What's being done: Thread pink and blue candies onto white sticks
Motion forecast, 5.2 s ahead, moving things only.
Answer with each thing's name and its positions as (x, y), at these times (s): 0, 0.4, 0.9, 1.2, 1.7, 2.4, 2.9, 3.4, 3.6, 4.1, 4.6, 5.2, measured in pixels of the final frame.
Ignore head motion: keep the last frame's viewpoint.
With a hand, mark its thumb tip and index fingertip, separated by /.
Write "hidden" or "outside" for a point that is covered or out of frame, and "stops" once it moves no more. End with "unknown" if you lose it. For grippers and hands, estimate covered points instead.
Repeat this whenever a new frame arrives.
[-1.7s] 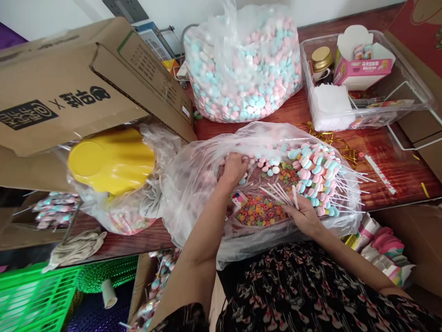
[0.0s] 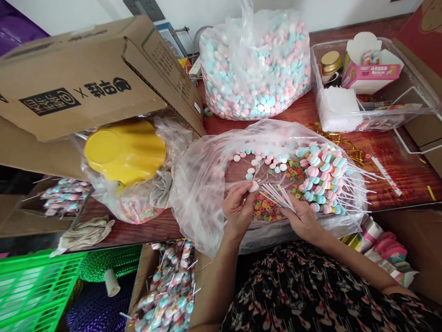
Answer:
bunch of white sticks: (280, 197) (286, 200) (292, 198) (312, 198) (335, 195) (322, 199) (316, 200) (300, 202) (297, 205) (294, 211) (296, 211) (302, 202)
white skewer stick: hidden hidden (268, 189) (287, 188) (306, 181) (292, 190) (287, 192) (276, 195) (272, 197) (271, 200) (271, 202) (279, 195)
pink round candy: (253, 186) (259, 193) (277, 197) (298, 197) (313, 192) (300, 198) (297, 199) (284, 200) (281, 201) (277, 203) (280, 207) (287, 200)
green gummy ring: hidden hidden hidden hidden hidden hidden hidden (263, 186) (256, 190) (259, 192) (273, 203) (281, 196)
left hand: (257, 192)/(254, 185) (259, 200)/(260, 195) (275, 205)/(278, 198) (293, 208)/(299, 196) (268, 171)/(270, 169) (272, 169)/(274, 167) (273, 173)/(274, 173) (262, 191)/(257, 188) (256, 194)/(252, 191) (259, 198)/(257, 192) (273, 205)/(272, 203) (252, 176)/(254, 171)
right hand: (282, 207)/(279, 210) (281, 211)/(279, 216) (285, 209)/(281, 211) (304, 206)/(302, 210) (322, 203)/(319, 208) (312, 209)/(309, 213) (310, 210)/(303, 208) (297, 210)/(291, 210) (295, 212)/(287, 209) (291, 215)/(282, 208) (291, 215)/(282, 212) (298, 208)/(289, 205)

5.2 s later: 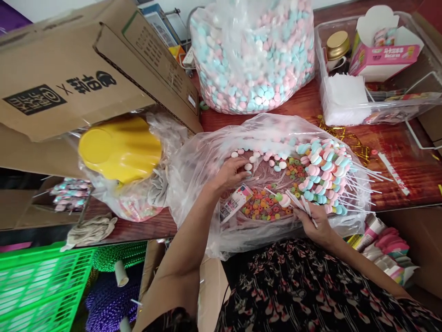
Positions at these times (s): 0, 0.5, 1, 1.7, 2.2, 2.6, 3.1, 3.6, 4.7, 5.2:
bunch of white sticks: (300, 204) (298, 207) (299, 205) (289, 209) (294, 217) (295, 218) (292, 218) (292, 217) (297, 217) (350, 196)
white skewer stick: (276, 196) (273, 197) (273, 195) (267, 200) (269, 204) (270, 204) (270, 205) (270, 203) (280, 202) (318, 196)
pink round candy: (285, 201) (281, 202) (281, 199) (273, 203) (277, 207) (279, 208) (278, 208) (276, 206) (281, 204) (323, 197)
green gummy ring: (278, 197) (274, 198) (274, 196) (267, 200) (270, 204) (271, 204) (270, 205) (269, 203) (277, 198) (284, 195)
blue round candy: (247, 173) (248, 172) (251, 176) (252, 196) (254, 197) (254, 197) (253, 196) (258, 196) hidden (312, 193)
left hand: (249, 175)/(252, 169) (246, 176)/(251, 172) (256, 183)/(254, 176) (258, 204)/(253, 188) (259, 204)/(253, 191) (256, 202)/(252, 191) (256, 201)/(250, 190) (257, 202)/(259, 194) unknown
right hand: (296, 209)/(287, 206) (292, 211)/(284, 208) (293, 209)/(285, 207) (288, 212)/(278, 208) (292, 218)/(280, 213) (293, 219)/(282, 213) (294, 220)/(282, 216) (291, 221)/(280, 216) (292, 217)/(282, 210) (331, 201)/(326, 195)

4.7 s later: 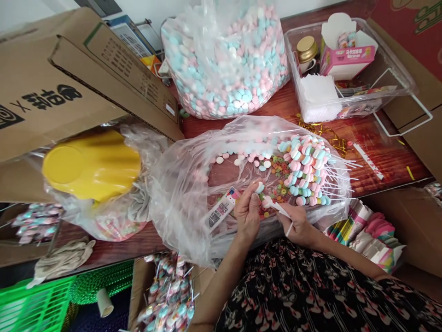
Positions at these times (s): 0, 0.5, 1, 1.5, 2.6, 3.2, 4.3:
bunch of white sticks: (283, 212) (330, 186) (329, 193) (302, 196) (295, 207) (312, 190) (301, 200)
white skewer stick: (267, 200) (301, 190) (298, 182) (281, 186) (272, 200) (288, 181) (278, 192)
pink round candy: (267, 202) (306, 190) (305, 187) (287, 190) (277, 201) (294, 187) (285, 195)
green gummy ring: (263, 196) (270, 193) (276, 190) (282, 187) (272, 200) hidden (280, 193)
blue round candy: hidden (295, 188) (295, 179) (277, 184) (267, 197) (285, 179) (274, 190)
orange gummy ring: hidden hidden hidden (263, 182) (260, 195) (278, 174) (268, 187)
right hand: (279, 213)/(268, 207) (313, 193)/(309, 188) (313, 200)/(307, 193) (299, 200)/(290, 197) (289, 209)/(281, 207) (302, 197)/(298, 192) (295, 204)/(286, 200)

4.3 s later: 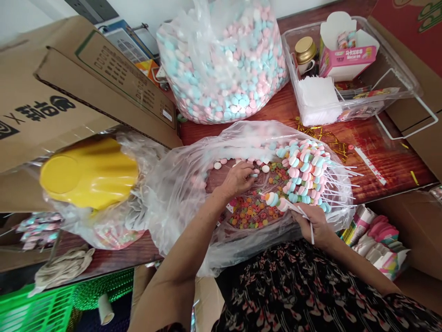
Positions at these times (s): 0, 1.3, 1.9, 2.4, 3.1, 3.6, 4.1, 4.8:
bunch of white sticks: (300, 210) (289, 211) (297, 222) (293, 224) (289, 222) (286, 221) (285, 221) (303, 207)
white skewer stick: (276, 201) (267, 204) (273, 211) (271, 211) (271, 208) (267, 208) (266, 207) (288, 194)
pink round candy: (282, 205) (272, 209) (281, 215) (277, 215) (277, 212) (271, 210) (271, 211) (293, 196)
green gummy ring: (278, 202) (267, 206) (275, 213) (272, 213) hidden hidden hidden hidden
blue round candy: (272, 199) (262, 203) (270, 210) (267, 209) (266, 206) (262, 205) (260, 205) (283, 191)
orange gummy ring: (266, 196) (256, 200) (264, 208) (261, 208) (261, 204) (257, 203) (256, 202) (278, 188)
pale blue and white candy: (255, 172) (241, 197) (250, 201) (254, 203) (252, 199) (253, 200) (252, 200) (273, 186)
left hand: (254, 178)/(257, 176) (243, 203)/(239, 192) (253, 208)/(247, 197) (258, 211)/(251, 201) (254, 206)/(249, 197) (255, 208)/(255, 201) (251, 203)/(253, 192) (264, 202)/(262, 187)
right hand: (293, 214)/(284, 211) (283, 218)/(274, 214) (294, 224)/(284, 220) (291, 225)/(279, 221) (291, 224)/(279, 221) (284, 221)/(273, 216) (282, 221)/(272, 215) (310, 212)/(296, 205)

